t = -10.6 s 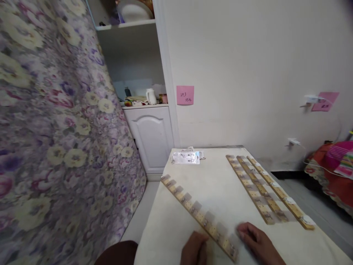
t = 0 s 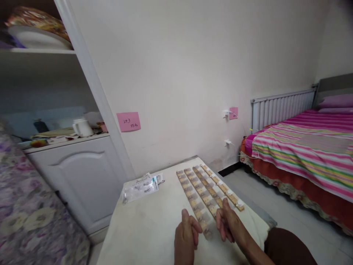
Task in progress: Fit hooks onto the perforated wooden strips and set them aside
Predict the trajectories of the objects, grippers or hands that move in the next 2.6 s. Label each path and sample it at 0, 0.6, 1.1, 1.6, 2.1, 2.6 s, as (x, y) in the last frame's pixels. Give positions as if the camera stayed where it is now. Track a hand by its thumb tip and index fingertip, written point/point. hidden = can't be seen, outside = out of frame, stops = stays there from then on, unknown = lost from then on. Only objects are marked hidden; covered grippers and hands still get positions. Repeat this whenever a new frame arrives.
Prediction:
left hand: (185, 210)/(201, 234) (184, 228)/(173, 203) (184, 224)/(172, 202) (186, 223)/(172, 202) (187, 227)/(178, 202) (194, 253)/(197, 247)
right hand: (223, 198)/(218, 229) (219, 219)/(215, 189) (226, 213)/(223, 183) (229, 210)/(226, 180) (224, 207)/(222, 186) (217, 245)/(219, 244)

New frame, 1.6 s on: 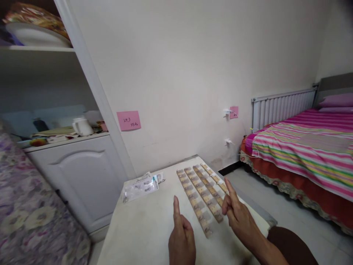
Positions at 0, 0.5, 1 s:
left hand: (187, 222)/(173, 201) (188, 226)/(179, 201) (195, 252)/(198, 246)
right hand: (230, 209)/(227, 180) (225, 206)/(223, 185) (218, 244)/(219, 242)

